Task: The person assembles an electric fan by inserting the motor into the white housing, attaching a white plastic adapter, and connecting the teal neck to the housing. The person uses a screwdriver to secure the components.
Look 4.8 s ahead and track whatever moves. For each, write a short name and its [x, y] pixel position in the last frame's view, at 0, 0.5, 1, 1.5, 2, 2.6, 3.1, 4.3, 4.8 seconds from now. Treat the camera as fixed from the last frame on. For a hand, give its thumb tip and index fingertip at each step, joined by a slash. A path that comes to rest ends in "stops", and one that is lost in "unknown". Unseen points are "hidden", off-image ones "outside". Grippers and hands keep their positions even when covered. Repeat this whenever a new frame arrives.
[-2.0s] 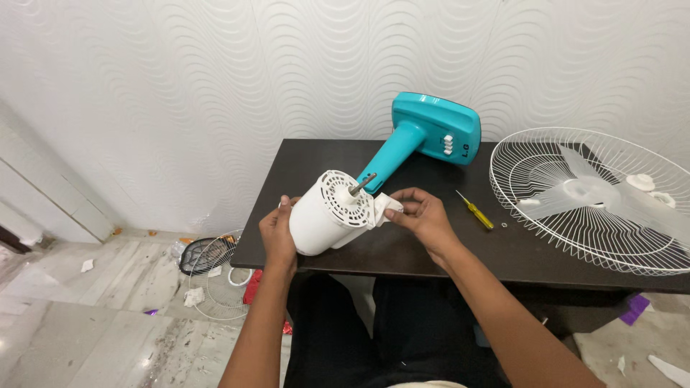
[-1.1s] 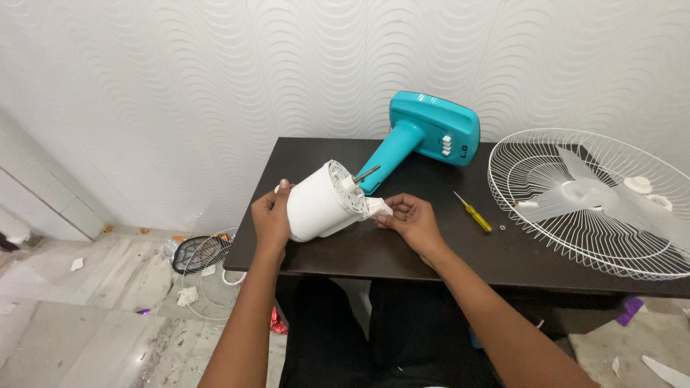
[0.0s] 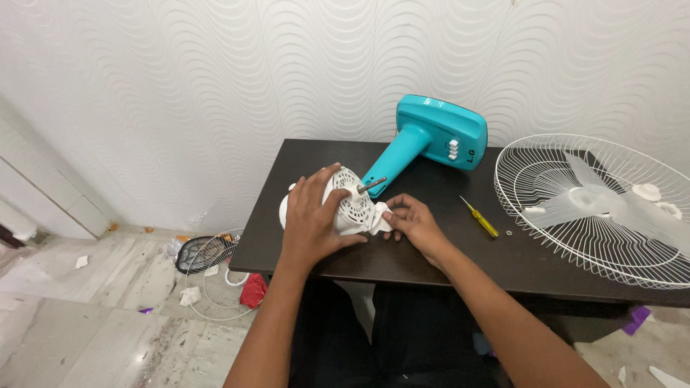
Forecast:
white fan motor housing with hinge bracket: [323, 203] [317, 201] [309, 205] [309, 218] [301, 215] [301, 216] [300, 210] [289, 203] [292, 205]
teal fan base with neck: [427, 137] [427, 137] [427, 137] [427, 137] [427, 137] [430, 139] [435, 136] [444, 151] [449, 153]
left hand: [362, 240]/[345, 196] [369, 228]/[341, 191] [373, 224]/[370, 192] [371, 218]/[360, 204] [357, 246]/[366, 205] [354, 241]/[358, 206] [349, 230]/[364, 205] [336, 203]/[333, 171] [349, 193]/[342, 181]
right hand: [382, 213]/[384, 208] [371, 230]/[381, 220] [374, 226]/[379, 219] [376, 222]/[375, 215] [369, 215]/[371, 211] [396, 187]/[367, 175] [405, 175]/[369, 157] [383, 186]/[363, 158] [386, 184]/[367, 158]

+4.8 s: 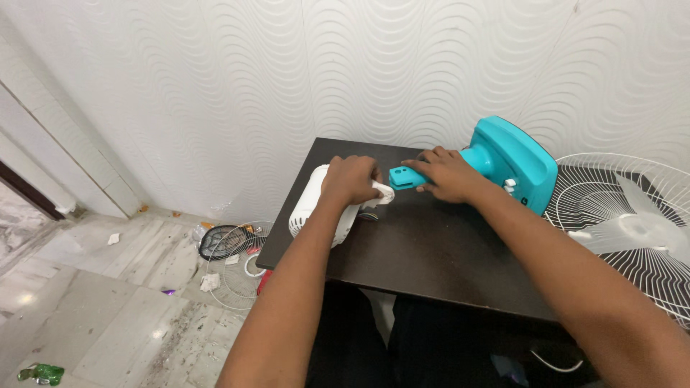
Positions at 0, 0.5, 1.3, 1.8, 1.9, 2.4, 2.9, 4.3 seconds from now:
teal fan base with neck: [493, 167] [482, 169] [477, 164] [477, 173] [477, 174] [483, 182] [480, 178] [473, 169]
left hand: [381, 199]/[375, 186] [371, 181]/[361, 170] [367, 181]/[356, 168] [366, 183]/[356, 170] [366, 184]/[357, 171] [363, 176]/[357, 171] [365, 178]/[360, 172] [365, 181]/[358, 175]
right hand: [420, 193]/[402, 164] [416, 205]/[395, 182] [401, 198]/[392, 183] [400, 221]/[400, 183] [397, 221]/[398, 188] [398, 218]/[392, 191] [408, 207]/[389, 187] [388, 182]/[405, 180]

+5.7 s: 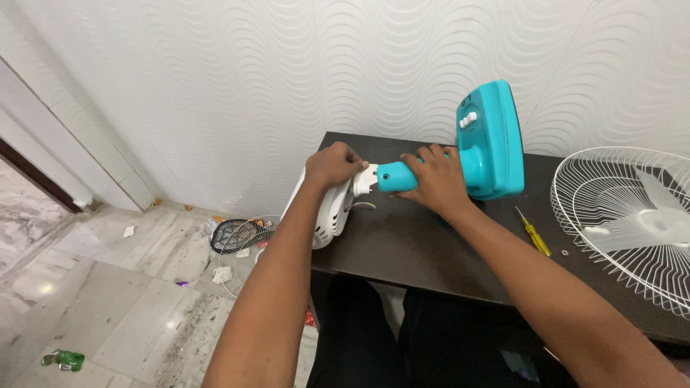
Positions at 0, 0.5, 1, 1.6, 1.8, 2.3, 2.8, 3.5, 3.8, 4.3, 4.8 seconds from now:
white fan motor housing with hinge bracket: [325, 207] [325, 206] [326, 207] [329, 210] [341, 216] stops
teal fan base with neck: [472, 157] [472, 158] [473, 162] [477, 164] [483, 164] [485, 164] [488, 164] [494, 165] [500, 158] [501, 158] [495, 165]
left hand: [366, 167]/[357, 168] [373, 172]/[365, 172] [370, 167]/[361, 168] [340, 193]/[301, 172] [341, 196]/[308, 186] [382, 209]/[375, 184] [382, 208]/[380, 176] [382, 208]/[382, 177] [378, 206]/[375, 173] [379, 215]/[362, 194] [383, 229]/[383, 194]
right hand: [394, 197]/[403, 159] [395, 198]/[401, 160] [390, 201]/[399, 161] [391, 201]/[403, 162] [394, 194]/[409, 159] [411, 198]/[410, 161] [417, 202]/[413, 165] [425, 204]/[416, 166] [438, 203]/[426, 170] [442, 208]/[427, 178] [437, 218]/[420, 186]

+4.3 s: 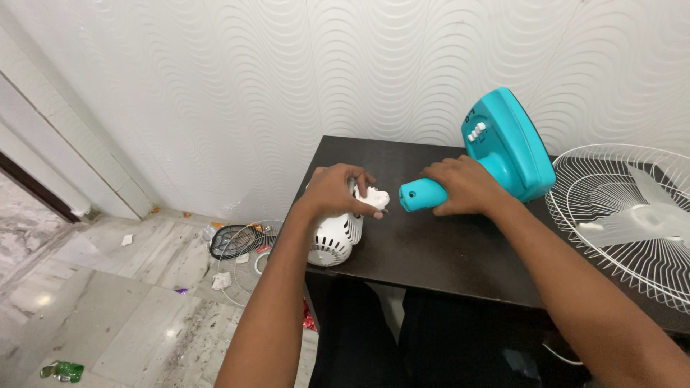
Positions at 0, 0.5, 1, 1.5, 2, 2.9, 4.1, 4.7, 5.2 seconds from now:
teal fan base with neck: [494, 160] [488, 167] [487, 168] [481, 169] [475, 169] [476, 173] [483, 183] [485, 179] [481, 184]
left hand: [376, 220]/[358, 200] [381, 234]/[379, 198] [383, 227]/[374, 192] [378, 223]/[370, 189] [375, 222]/[373, 184] [389, 217]/[381, 194] [383, 212]/[378, 194] [389, 208]/[381, 188] [384, 212]/[378, 192]
right hand: [438, 211]/[422, 181] [433, 220]/[416, 189] [430, 217]/[417, 185] [420, 215]/[409, 183] [412, 215]/[401, 185] [414, 220]/[402, 187] [611, 217]/[604, 207] [579, 218]/[578, 216] [598, 174]/[602, 171]

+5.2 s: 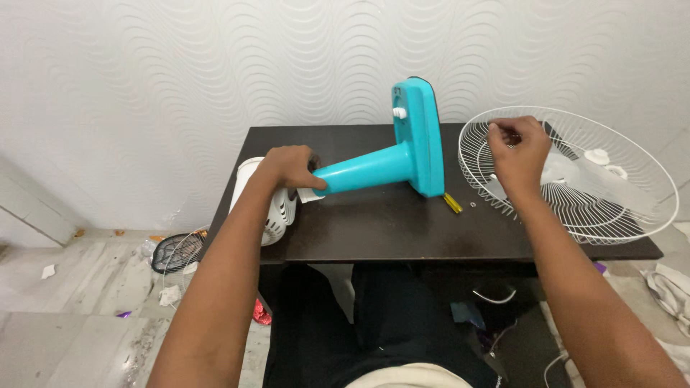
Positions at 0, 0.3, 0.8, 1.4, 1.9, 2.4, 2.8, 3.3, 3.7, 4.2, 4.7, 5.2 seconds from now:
teal fan base with neck: [401, 153] [407, 158] [407, 154] [400, 145] [397, 142] [389, 141] [394, 144] [396, 145] [396, 144] [395, 146] [399, 145] [413, 144]
small metal bolt: hidden [365, 193] [338, 196] [329, 181] [352, 184] hidden hidden hidden hidden hidden hidden hidden
left hand: [317, 192]/[312, 174] [317, 193]/[316, 179] [321, 186]/[319, 180] [319, 177]/[313, 176] [328, 179]/[311, 169] [321, 205]/[309, 181] [320, 209]/[312, 184] [315, 201]/[309, 182] [314, 200]/[310, 181] [309, 219]/[297, 191] [312, 205]/[306, 182] [316, 186]/[313, 166]
right hand: [490, 130]/[493, 127] [368, 204]/[369, 194] [344, 204]/[345, 196] [338, 190]/[340, 183] [350, 187]/[344, 189] [352, 170]/[365, 196] [359, 194]/[381, 201] [366, 170]/[381, 195] [361, 164]/[369, 178] [361, 170]/[374, 182] [363, 163]/[366, 178] [367, 157]/[371, 163]

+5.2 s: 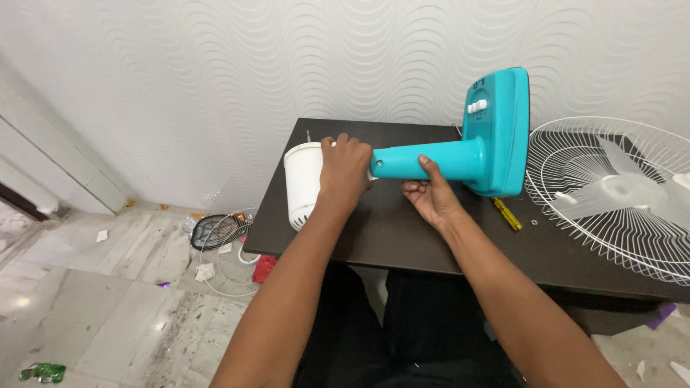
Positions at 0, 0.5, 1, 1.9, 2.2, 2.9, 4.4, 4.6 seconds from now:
teal fan base with neck: [475, 149] [475, 148] [472, 145] [461, 148] [460, 147] [458, 149] [453, 147] [453, 147]
left hand: [364, 183]/[364, 162] [366, 181]/[369, 160] [366, 195]/[373, 157] [372, 200]/[375, 157] [371, 199]/[375, 157] [364, 205]/[372, 165] [356, 186]/[374, 138] [354, 187]/[373, 139]
right hand: [422, 158]/[425, 164] [421, 161]/[422, 166] [421, 166]/[419, 165] [412, 168]/[414, 172] [413, 168]/[414, 179] [405, 172]/[413, 187] [399, 185]/[387, 203] [407, 190]/[387, 200]

